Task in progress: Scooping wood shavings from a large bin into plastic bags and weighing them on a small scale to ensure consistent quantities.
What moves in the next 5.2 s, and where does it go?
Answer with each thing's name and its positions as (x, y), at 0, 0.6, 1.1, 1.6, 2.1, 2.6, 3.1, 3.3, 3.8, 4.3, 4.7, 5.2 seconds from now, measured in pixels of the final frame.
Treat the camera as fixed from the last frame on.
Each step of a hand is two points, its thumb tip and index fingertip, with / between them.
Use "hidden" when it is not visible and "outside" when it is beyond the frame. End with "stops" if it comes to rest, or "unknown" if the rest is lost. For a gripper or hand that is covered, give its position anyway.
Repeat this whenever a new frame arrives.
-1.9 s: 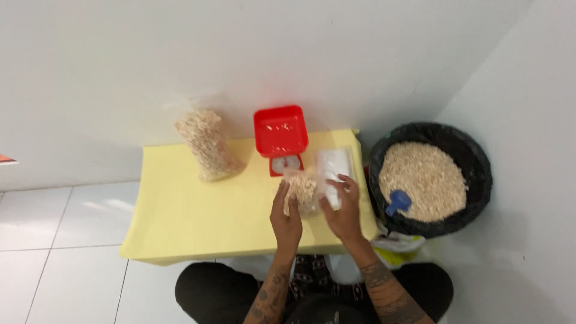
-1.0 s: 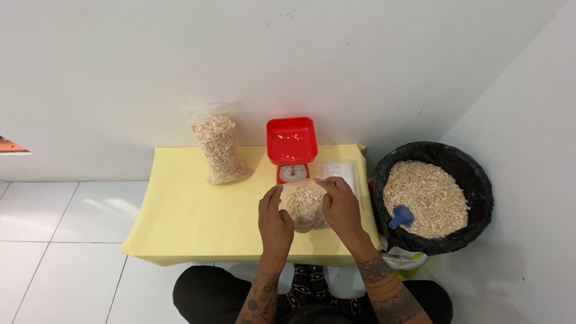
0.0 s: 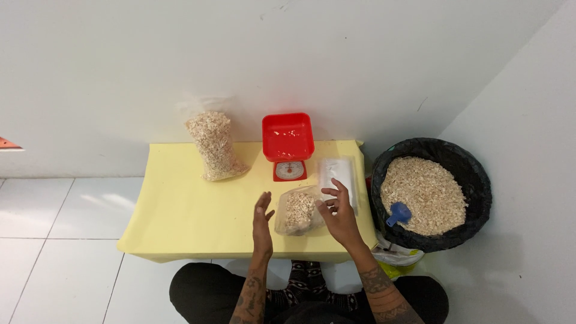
partly filled clear bag of wood shavings: (298, 211) (305, 207) (296, 107) (286, 112) (287, 125) stops
left hand: (259, 207)/(266, 192) (266, 211)/(282, 196) (254, 114)/(269, 98) (253, 111)/(258, 108) (258, 136)/(253, 127) (259, 158)/(253, 149) (312, 243)/(316, 232) (313, 248)/(316, 235) (313, 263)/(314, 248) (306, 277)/(304, 259) (305, 274)/(306, 253) (312, 255)/(315, 235)
right hand: (318, 204)/(332, 180) (311, 227)/(316, 213) (294, 137)/(304, 124) (302, 138)/(300, 124) (313, 141)/(318, 127) (323, 155)/(328, 148) (320, 243)/(315, 230) (322, 247)/(316, 235) (320, 263)/(313, 250) (336, 264)/(329, 247) (358, 260)/(351, 241) (341, 241)/(334, 219)

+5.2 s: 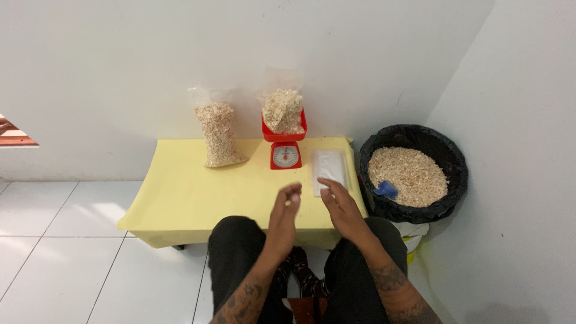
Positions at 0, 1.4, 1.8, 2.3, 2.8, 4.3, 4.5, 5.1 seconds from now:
partly filled clear bag of wood shavings: (283, 107) (277, 90) (277, 87) (305, 121) (301, 149) (292, 158) (293, 158) (290, 162)
left hand: (296, 195)/(300, 185) (264, 111)/(264, 106) (274, 123)/(267, 99) (280, 138)/(287, 124) (276, 145)/(281, 146) (276, 157)/(273, 140) (270, 154)/(269, 144) (276, 159)/(281, 145)
right hand: (323, 189)/(318, 177) (283, 105)/(284, 108) (285, 113)/(294, 99) (319, 148)/(321, 135) (308, 167)/(312, 160) (308, 155)/(312, 145) (315, 151)/(318, 146) (339, 161)/(339, 160)

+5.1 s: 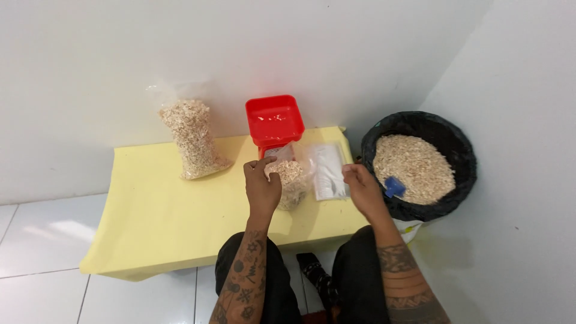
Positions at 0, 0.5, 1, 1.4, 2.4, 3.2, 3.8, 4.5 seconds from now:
blue plastic scoop: (393, 187) (392, 186) (391, 184) (389, 183) (381, 167) (392, 165) (398, 154) (365, 134)
left hand: (273, 178)/(276, 161) (281, 174)/(276, 160) (276, 161)/(259, 151) (322, 187)/(309, 169) (370, 185)/(365, 170) (366, 191)/(364, 173) (373, 194)/(363, 170) (284, 162)/(277, 147)
right hand: (343, 172)/(342, 169) (369, 197)/(377, 179) (372, 184)/(374, 179) (389, 201)/(382, 193) (397, 178)/(390, 171) (412, 173)/(409, 165) (411, 169)/(415, 160) (379, 153)/(379, 141)

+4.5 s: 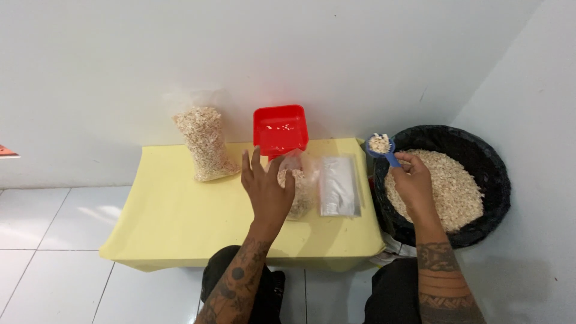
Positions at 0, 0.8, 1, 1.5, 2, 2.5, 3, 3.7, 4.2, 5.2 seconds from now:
partly filled clear bag of wood shavings: (296, 187) (294, 192) (294, 194) (286, 193) (295, 190) (298, 188) (294, 182) stops
blue plastic scoop: (383, 148) (296, 176) (296, 180) (303, 179) (298, 175) (293, 173) (307, 162) (395, 163) (447, 166) (398, 182)
left hand: (289, 174)/(282, 159) (282, 204)/(265, 173) (284, 206)/(270, 171) (306, 204)/(293, 167) (294, 201)/(285, 166) (294, 191)/(277, 161) (296, 186)/(278, 162) (348, 226)/(345, 209) (347, 235)/(347, 218) (371, 202)/(365, 173)
right hand: (395, 171)/(397, 158) (313, 185)/(309, 177) (314, 188)/(310, 177) (310, 187)/(309, 168) (313, 181)/(309, 181) (310, 182)/(307, 180) (332, 173)/(330, 167) (432, 153)/(422, 159) (490, 162)/(477, 164) (408, 188)/(406, 187)

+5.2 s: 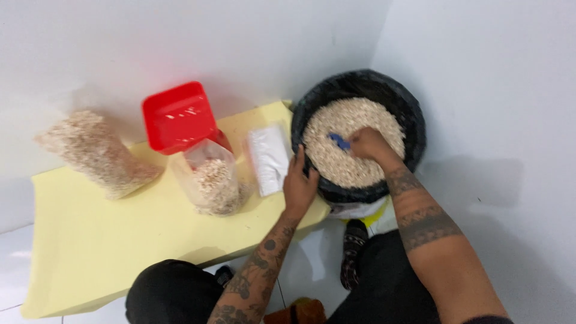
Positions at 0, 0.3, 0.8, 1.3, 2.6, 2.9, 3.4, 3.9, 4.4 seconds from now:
partly filled clear bag of wood shavings: (212, 180) (212, 180) (212, 180) (212, 180) (212, 180) (212, 180) (219, 181) (229, 187) (230, 185)
blue plastic scoop: (340, 141) (349, 149) (357, 139) (374, 133) (388, 117) (384, 112) (286, 117) (231, 168) (233, 175)
left hand: (314, 171)/(302, 144) (315, 172)/(304, 146) (316, 172)/(306, 148) (318, 169)/(308, 145) (314, 184)/(311, 159) (310, 192)/(305, 166) (219, 182)/(209, 168) (221, 198)/(206, 166) (228, 201)/(207, 168)
right hand: (350, 145)/(349, 144) (353, 144)/(354, 144) (373, 138)/(367, 134) (390, 140)/(390, 134) (399, 130)/(403, 121) (400, 126)/(398, 120) (304, 130)/(304, 120) (254, 166)/(248, 160) (249, 173)/(246, 170)

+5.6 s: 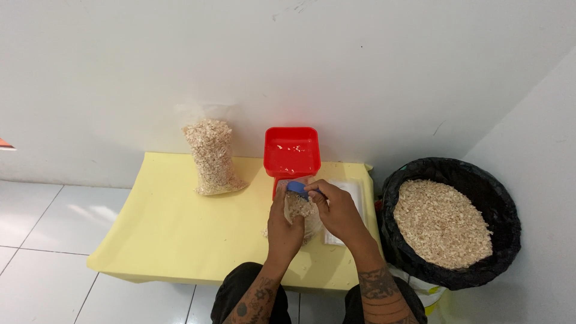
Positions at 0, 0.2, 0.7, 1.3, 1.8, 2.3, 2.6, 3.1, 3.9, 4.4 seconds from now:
partly filled clear bag of wood shavings: (301, 213) (302, 213) (302, 214) (303, 213) (301, 212) (302, 200) stops
blue plastic scoop: (299, 189) (299, 189) (300, 191) (301, 190) (313, 187) (358, 161) (421, 155) (473, 199) (448, 196) (429, 209)
left hand: (298, 220)/(284, 186) (298, 220)/(284, 186) (297, 218)/(283, 185) (295, 218)/(281, 184) (296, 216)/(291, 188) (322, 221)/(329, 209) (356, 226)/(366, 218) (385, 232)/(390, 223) (391, 203)/(395, 196) (374, 211)/(375, 193)
right hand: (313, 191)/(306, 192) (314, 191)/(307, 194) (316, 192)/(310, 195) (315, 191)/(310, 192) (339, 177)/(333, 174) (392, 174)/(390, 170) (435, 182)/(437, 173) (468, 216)/(472, 211) (440, 213)/(444, 207) (436, 226)/(430, 221)

